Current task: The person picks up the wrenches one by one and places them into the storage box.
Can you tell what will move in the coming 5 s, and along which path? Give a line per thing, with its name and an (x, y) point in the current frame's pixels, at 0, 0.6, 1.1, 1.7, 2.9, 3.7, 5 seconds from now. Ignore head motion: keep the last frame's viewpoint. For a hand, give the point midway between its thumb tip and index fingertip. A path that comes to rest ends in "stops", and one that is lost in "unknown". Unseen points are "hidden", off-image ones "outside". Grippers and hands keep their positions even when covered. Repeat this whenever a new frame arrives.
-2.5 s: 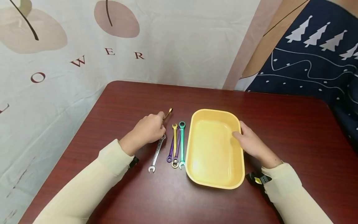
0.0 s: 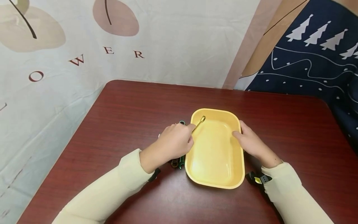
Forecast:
gold ratchet wrench: (194, 129) (204, 130) (211, 135) (212, 138) (206, 137) (203, 136) (201, 137)
left hand: (186, 134) (194, 136) (199, 141) (200, 147) stops

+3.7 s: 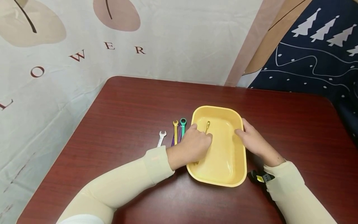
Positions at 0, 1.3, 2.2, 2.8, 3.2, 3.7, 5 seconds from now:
gold ratchet wrench: (205, 134) (203, 134) (201, 143) stops
left hand: (199, 144) (200, 145) (199, 136) (181, 124) (174, 125) (164, 132) (154, 144)

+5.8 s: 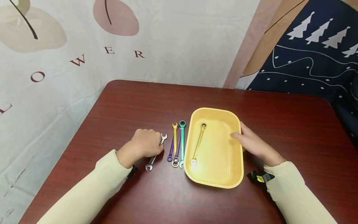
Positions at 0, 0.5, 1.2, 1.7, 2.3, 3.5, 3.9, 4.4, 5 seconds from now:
silver open-end wrench: (156, 152) (156, 153) (156, 153) (157, 152) (158, 152) (170, 147) (179, 147) (188, 145) (198, 145)
left hand: (152, 147) (152, 147) (153, 147) (153, 147) (153, 147) (164, 142) (171, 141) (181, 139) (191, 139)

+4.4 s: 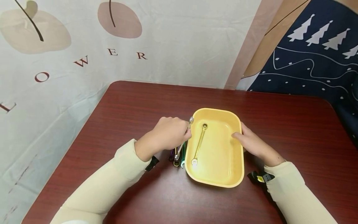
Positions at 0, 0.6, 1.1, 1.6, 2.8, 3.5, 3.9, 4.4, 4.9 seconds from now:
silver open-end wrench: (184, 139) (194, 139) (200, 142) (204, 144) (208, 151) (203, 148) stops
left hand: (179, 133) (189, 134) (194, 136) (198, 137) (205, 147) (203, 141) (201, 143) (202, 137) (191, 124)

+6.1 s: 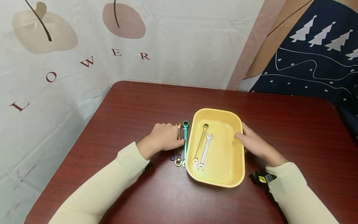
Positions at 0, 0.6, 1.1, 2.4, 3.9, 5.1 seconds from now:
purple ratchet wrench: (181, 145) (181, 141) (178, 139) (178, 136) (214, 142) (216, 152)
left hand: (173, 141) (172, 144) (170, 141) (170, 137) (203, 143) (210, 154)

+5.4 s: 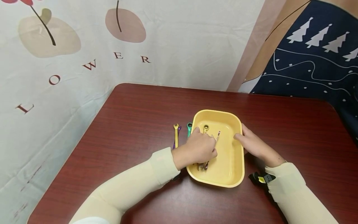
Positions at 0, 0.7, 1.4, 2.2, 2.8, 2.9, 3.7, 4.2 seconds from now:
left hand: (206, 152) (206, 153) (206, 155) (205, 152) (208, 150) (208, 149) (194, 131) (178, 127)

